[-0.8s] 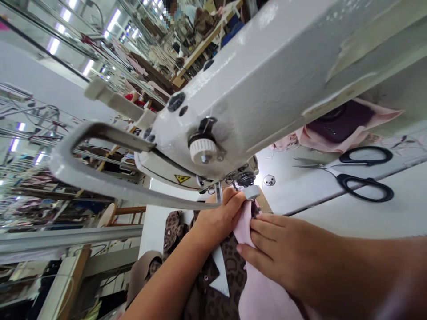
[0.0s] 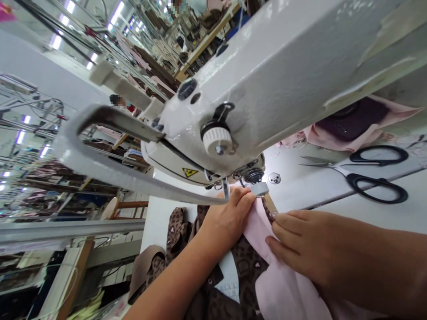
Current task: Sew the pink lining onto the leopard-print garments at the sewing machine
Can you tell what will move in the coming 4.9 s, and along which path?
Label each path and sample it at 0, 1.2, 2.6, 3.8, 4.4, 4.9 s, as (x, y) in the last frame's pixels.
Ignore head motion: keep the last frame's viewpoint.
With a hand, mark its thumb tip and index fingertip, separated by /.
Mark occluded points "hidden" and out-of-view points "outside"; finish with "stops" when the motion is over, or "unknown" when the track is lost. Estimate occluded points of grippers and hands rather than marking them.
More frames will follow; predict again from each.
pink lining strip: (280, 271) (270, 263) (272, 262) (278, 261) (282, 265) (273, 254)
brown leopard-print garment: (213, 271) (198, 272) (213, 276) (221, 266) (211, 274) (206, 265)
left hand: (247, 202)/(255, 198) (251, 235)/(256, 227) (249, 197)/(253, 199) (248, 203)/(255, 197) (246, 200)/(246, 208) (244, 196)/(248, 195)
right hand: (282, 263)/(268, 249) (287, 252)/(270, 258) (283, 277)/(277, 263) (281, 261)/(270, 250) (282, 250)/(267, 242) (282, 248)/(261, 237)

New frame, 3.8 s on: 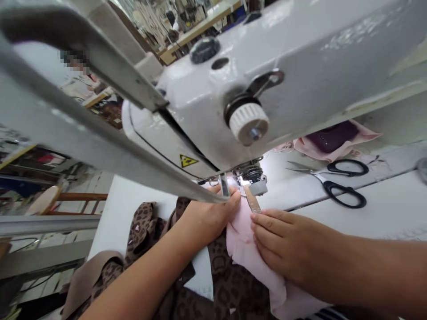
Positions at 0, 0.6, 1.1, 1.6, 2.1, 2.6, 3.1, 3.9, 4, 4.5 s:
pink lining strip: (260, 262) (263, 265) (256, 255) (254, 245) (256, 243) (264, 255) (262, 261) (259, 314) (254, 296) (260, 293)
brown leopard-print garment: (200, 271) (186, 280) (181, 270) (179, 254) (179, 254) (165, 279) (163, 319) outside outside (167, 304)
left hand: (236, 202)/(242, 197) (232, 199)/(230, 208) (231, 195)/(234, 194) (228, 186)/(226, 194) (232, 184)/(230, 186) (215, 273)/(222, 266) outside (241, 290)/(251, 270) (231, 282)/(247, 267) (247, 296)/(274, 278)
right hand: (263, 261)/(252, 250) (265, 250)/(249, 242) (263, 248)/(244, 237) (256, 233)/(240, 227) (264, 224)/(237, 219) outside/(295, 281) outside outside outside outside

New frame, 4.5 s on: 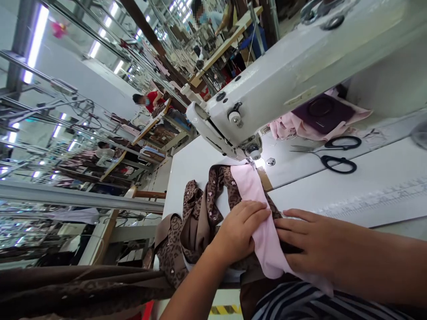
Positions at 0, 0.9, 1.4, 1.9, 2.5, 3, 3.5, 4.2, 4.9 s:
pink lining strip: (265, 227) (260, 213) (258, 212) (252, 217) (257, 217) (260, 213) (260, 212) (263, 207) (262, 208)
left hand: (257, 227)/(273, 215) (258, 225)/(269, 218) (272, 254)/(275, 239) (251, 250)/(257, 240) (260, 256)/(263, 240) (260, 235)/(271, 224) (258, 222)/(266, 216) (268, 236)/(278, 223) (267, 235)/(276, 226)
right hand: (297, 270)/(273, 261) (291, 251)/(275, 244) (286, 248)/(281, 250) (266, 206)/(268, 214) (267, 229)/(264, 224) (293, 242)/(278, 235) (288, 243)/(272, 231) (292, 249)/(278, 237) (292, 247)/(277, 236)

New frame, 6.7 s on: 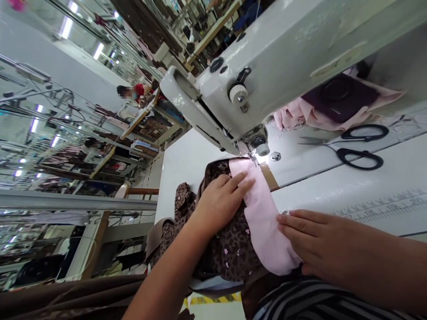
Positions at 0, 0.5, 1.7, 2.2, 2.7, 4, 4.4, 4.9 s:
pink lining strip: (264, 218) (264, 220) (265, 216) (263, 215) (260, 214) (261, 208) stops
brown leopard-print garment: (213, 231) (214, 229) (218, 225) (215, 224) (211, 225) (215, 218) (210, 217) (210, 217)
left hand: (240, 193)/(252, 183) (250, 191)/(255, 189) (250, 188)/(261, 172) (247, 191)/(262, 188) (247, 193)/(255, 193) (244, 182)/(255, 180) (254, 201)/(264, 192) (251, 197)/(263, 184)
right hand: (290, 262)/(280, 250) (292, 259)/(282, 250) (285, 267)/(280, 244) (280, 254)/(277, 237) (277, 250)/(271, 228) (269, 231)/(264, 208) (274, 240)/(267, 219) (278, 255)/(274, 229)

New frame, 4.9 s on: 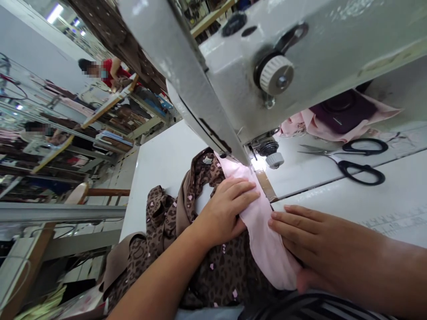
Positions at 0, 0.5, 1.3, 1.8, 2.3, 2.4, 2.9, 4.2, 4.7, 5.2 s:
pink lining strip: (262, 227) (259, 225) (261, 233) (262, 231) (262, 229) (263, 228) (268, 230) (262, 231) (259, 221) (257, 218)
brown leopard-print garment: (197, 238) (196, 237) (197, 236) (197, 240) (200, 238) (200, 236) (198, 237) (192, 241) (196, 222) (193, 223)
left hand: (247, 210)/(262, 196) (254, 207)/(261, 193) (257, 215)/(266, 209) (256, 218)/(262, 206) (259, 210)/(268, 200) (261, 212)/(269, 201) (265, 218)/(272, 208) (261, 236)/(265, 213) (253, 214)/(260, 198) (251, 210)/(255, 191)
right hand: (280, 284)/(273, 249) (282, 290)/(276, 254) (273, 288)/(273, 251) (277, 293)/(262, 239) (274, 283)/(264, 231) (272, 275)/(265, 232) (281, 263)/(277, 243) (276, 276)/(272, 245) (274, 255)/(264, 223) (272, 246)/(258, 215)

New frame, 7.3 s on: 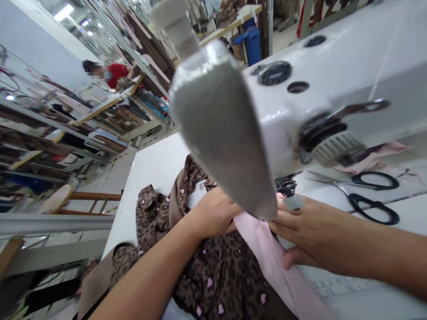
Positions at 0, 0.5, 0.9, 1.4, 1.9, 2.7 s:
pink lining strip: (267, 249) (273, 256) (287, 289) (263, 302) outside outside
brown leopard-print garment: (200, 251) (202, 258) (199, 277) (189, 289) outside outside
left hand: (248, 214)/(256, 206) (248, 214)/(251, 203) (237, 230)/(251, 215) outside/(277, 319) outside outside
right hand: (270, 266)/(264, 226) (270, 257)/(259, 222) (282, 244)/(278, 253) (269, 311)/(252, 291) (275, 301)/(283, 313) outside

